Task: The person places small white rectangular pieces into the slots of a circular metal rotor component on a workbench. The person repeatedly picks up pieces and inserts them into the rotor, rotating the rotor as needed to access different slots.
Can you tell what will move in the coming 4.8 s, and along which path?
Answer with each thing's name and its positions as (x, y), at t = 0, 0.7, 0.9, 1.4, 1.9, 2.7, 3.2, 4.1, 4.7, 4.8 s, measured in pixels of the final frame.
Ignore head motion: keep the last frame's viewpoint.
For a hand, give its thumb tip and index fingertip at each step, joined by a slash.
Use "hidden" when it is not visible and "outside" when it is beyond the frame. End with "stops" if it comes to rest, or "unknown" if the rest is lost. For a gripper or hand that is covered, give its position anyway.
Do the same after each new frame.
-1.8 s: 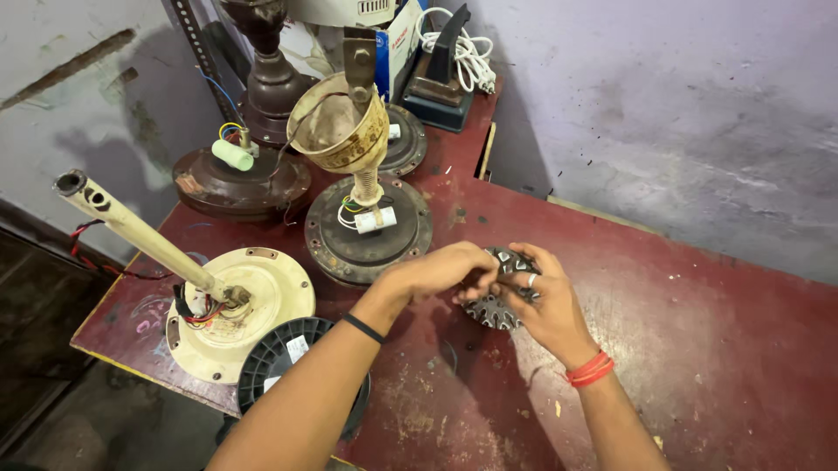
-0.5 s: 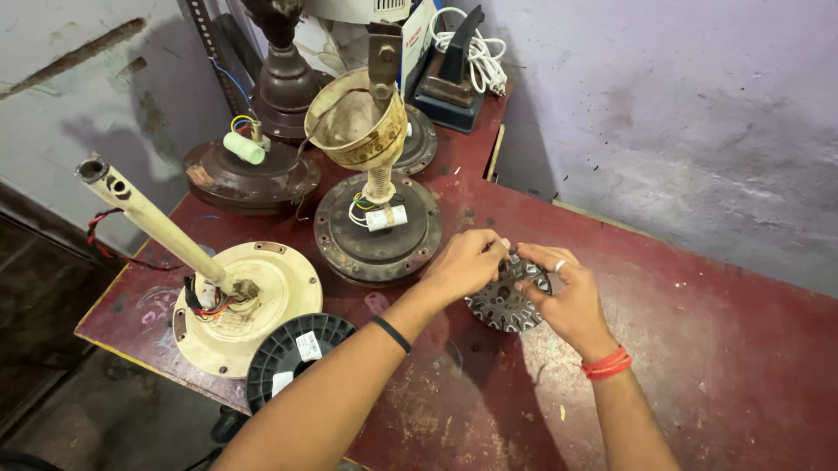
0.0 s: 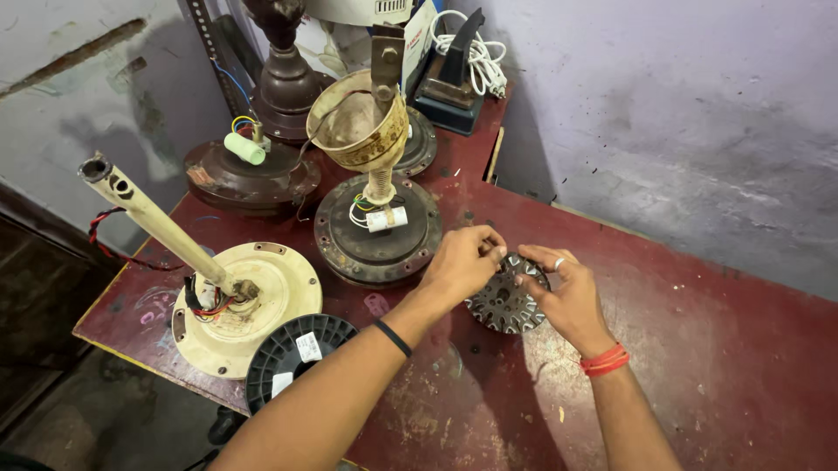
left hand: (502, 249)/(500, 250) (504, 260)/(497, 256) (509, 264)/(499, 260) (506, 266)/(495, 261) (502, 265)/(495, 264) (499, 276)/(504, 266) (498, 277)/(504, 271) (481, 296)/(486, 298) (479, 300)/(483, 306) (479, 299)/(482, 306)
right hand: (519, 280)/(521, 249) (518, 283)/(523, 253) (519, 281)/(525, 253) (521, 279)/(522, 260) (516, 280)/(514, 263) (517, 289)/(513, 275) stops

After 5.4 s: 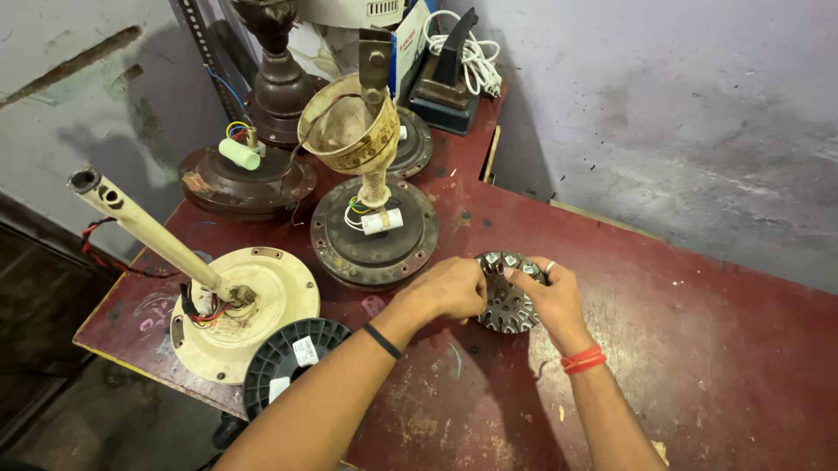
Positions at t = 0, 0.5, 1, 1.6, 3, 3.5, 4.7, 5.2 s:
black plastic wire spool: (296, 366) (296, 366) (296, 366) (296, 366) (296, 366) (296, 366) (334, 373) (323, 390)
left hand: (473, 306)/(476, 311) (491, 304)/(475, 304) (488, 303)/(478, 312) (482, 312)/(474, 320) (499, 271)/(494, 297) (474, 267)/(464, 206) (386, 435)/(361, 314) (371, 438)/(355, 322)
right hand: (509, 273)/(511, 267) (510, 277)/(513, 274) (509, 278)/(515, 282) (509, 276)/(512, 270) (514, 291)/(504, 279) (518, 291)/(528, 251) (378, 385)/(367, 330) (408, 354)/(409, 346)

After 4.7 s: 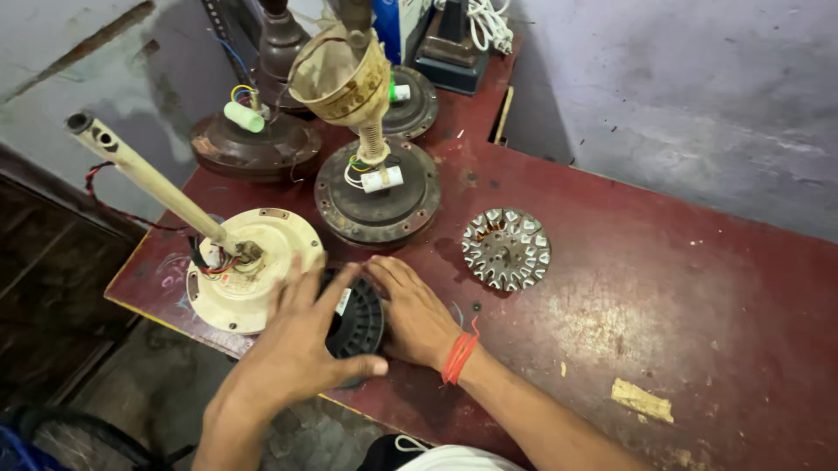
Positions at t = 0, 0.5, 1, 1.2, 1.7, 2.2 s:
black plastic wire spool: (333, 321) (323, 337) (320, 339) (316, 338) (304, 337) (297, 337)
left hand: (377, 375)/(354, 263) (363, 377)/(351, 271) (379, 369)/(353, 259) (365, 375)/(360, 273) (352, 377)/(315, 266) (345, 363)/(308, 271)
right hand: (374, 332)/(364, 281) (405, 306)/(406, 298) (421, 293)/(422, 285) (428, 288)/(427, 284) stops

